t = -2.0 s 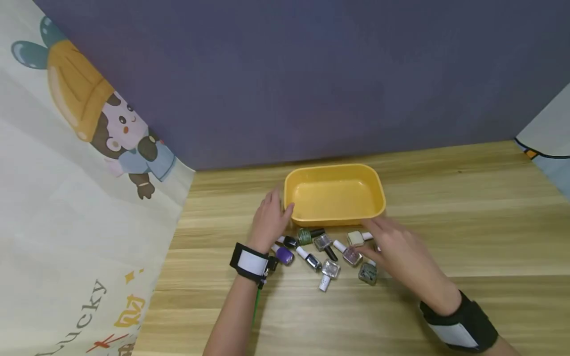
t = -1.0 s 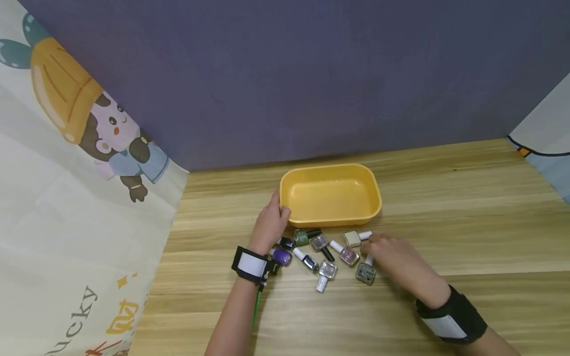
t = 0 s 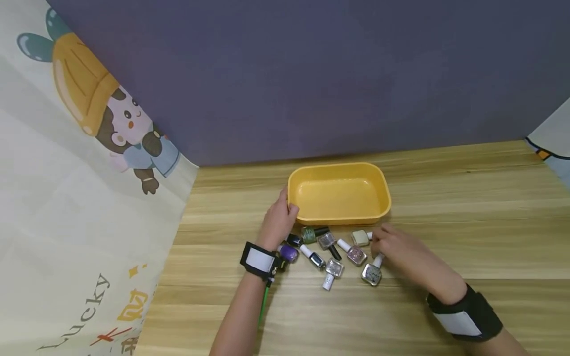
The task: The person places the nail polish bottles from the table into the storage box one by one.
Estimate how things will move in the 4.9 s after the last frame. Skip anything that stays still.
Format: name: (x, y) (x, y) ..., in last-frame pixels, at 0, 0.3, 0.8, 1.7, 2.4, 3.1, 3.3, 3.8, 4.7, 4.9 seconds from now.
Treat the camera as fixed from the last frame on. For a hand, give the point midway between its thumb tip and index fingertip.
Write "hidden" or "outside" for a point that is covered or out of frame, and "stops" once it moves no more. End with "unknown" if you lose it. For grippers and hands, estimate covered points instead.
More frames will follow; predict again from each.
silver glitter nail polish bottle: (373, 272) (372, 272) (373, 271) (373, 266) (372, 256) (373, 245) (374, 242) (373, 236) (383, 226) (385, 223)
right hand: (380, 263) (384, 266) (384, 266) (378, 265) (377, 253) (381, 245) (381, 241) (382, 237) (395, 225) (397, 223)

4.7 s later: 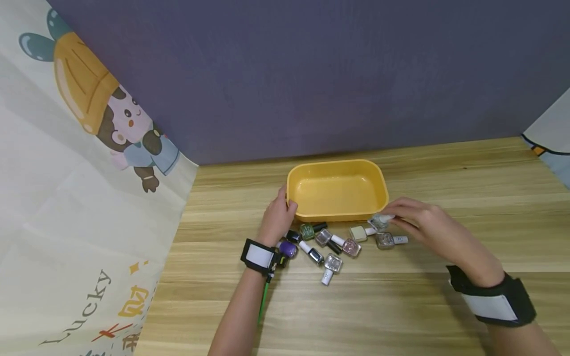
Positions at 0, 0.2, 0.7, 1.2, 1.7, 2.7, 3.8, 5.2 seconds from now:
silver glitter nail polish bottle: (380, 222) (382, 219) (385, 215) (386, 210) (385, 207) (385, 198) (380, 196) (376, 200)
right hand: (392, 220) (394, 218) (399, 214) (399, 211) (399, 208) (399, 198) (390, 193) (381, 198)

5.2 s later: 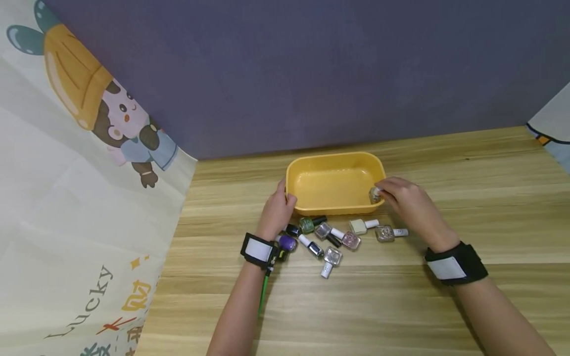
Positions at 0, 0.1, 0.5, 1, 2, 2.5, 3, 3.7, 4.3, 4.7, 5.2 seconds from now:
right hand: (381, 191) (380, 191) (379, 191) (378, 191) (382, 192) (389, 205) (400, 226) (404, 238) (403, 240) (395, 238) (389, 239)

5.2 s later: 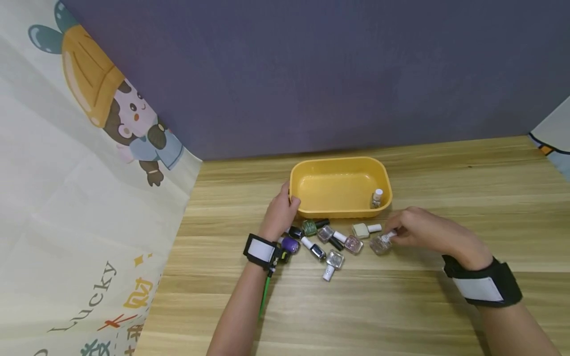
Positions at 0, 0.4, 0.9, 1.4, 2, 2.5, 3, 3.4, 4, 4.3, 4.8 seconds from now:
rose gold glitter nail polish bottle: (382, 243) (375, 236) (373, 220) (370, 214) (369, 207) (370, 201) (373, 201) (370, 202) stops
right hand: (391, 242) (385, 235) (385, 221) (384, 216) (383, 207) (382, 203) (380, 201) stops

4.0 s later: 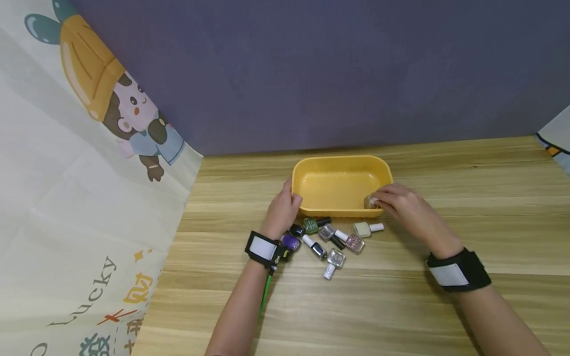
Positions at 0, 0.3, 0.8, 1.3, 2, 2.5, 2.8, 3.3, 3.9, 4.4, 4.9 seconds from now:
right hand: (379, 203) (378, 203) (378, 200) (381, 199) (377, 220) (379, 233) (379, 235) (382, 235) (384, 234) (385, 235) (381, 229)

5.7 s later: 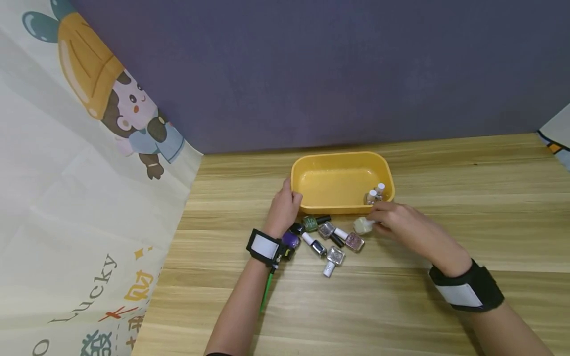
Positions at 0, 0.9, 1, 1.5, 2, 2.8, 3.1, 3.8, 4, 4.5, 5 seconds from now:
cream nail polish bottle: (364, 224) (359, 210) (359, 209) (360, 204) (359, 200) stops
right hand: (375, 227) (371, 213) (372, 211) (373, 207) (372, 205) (372, 201) stops

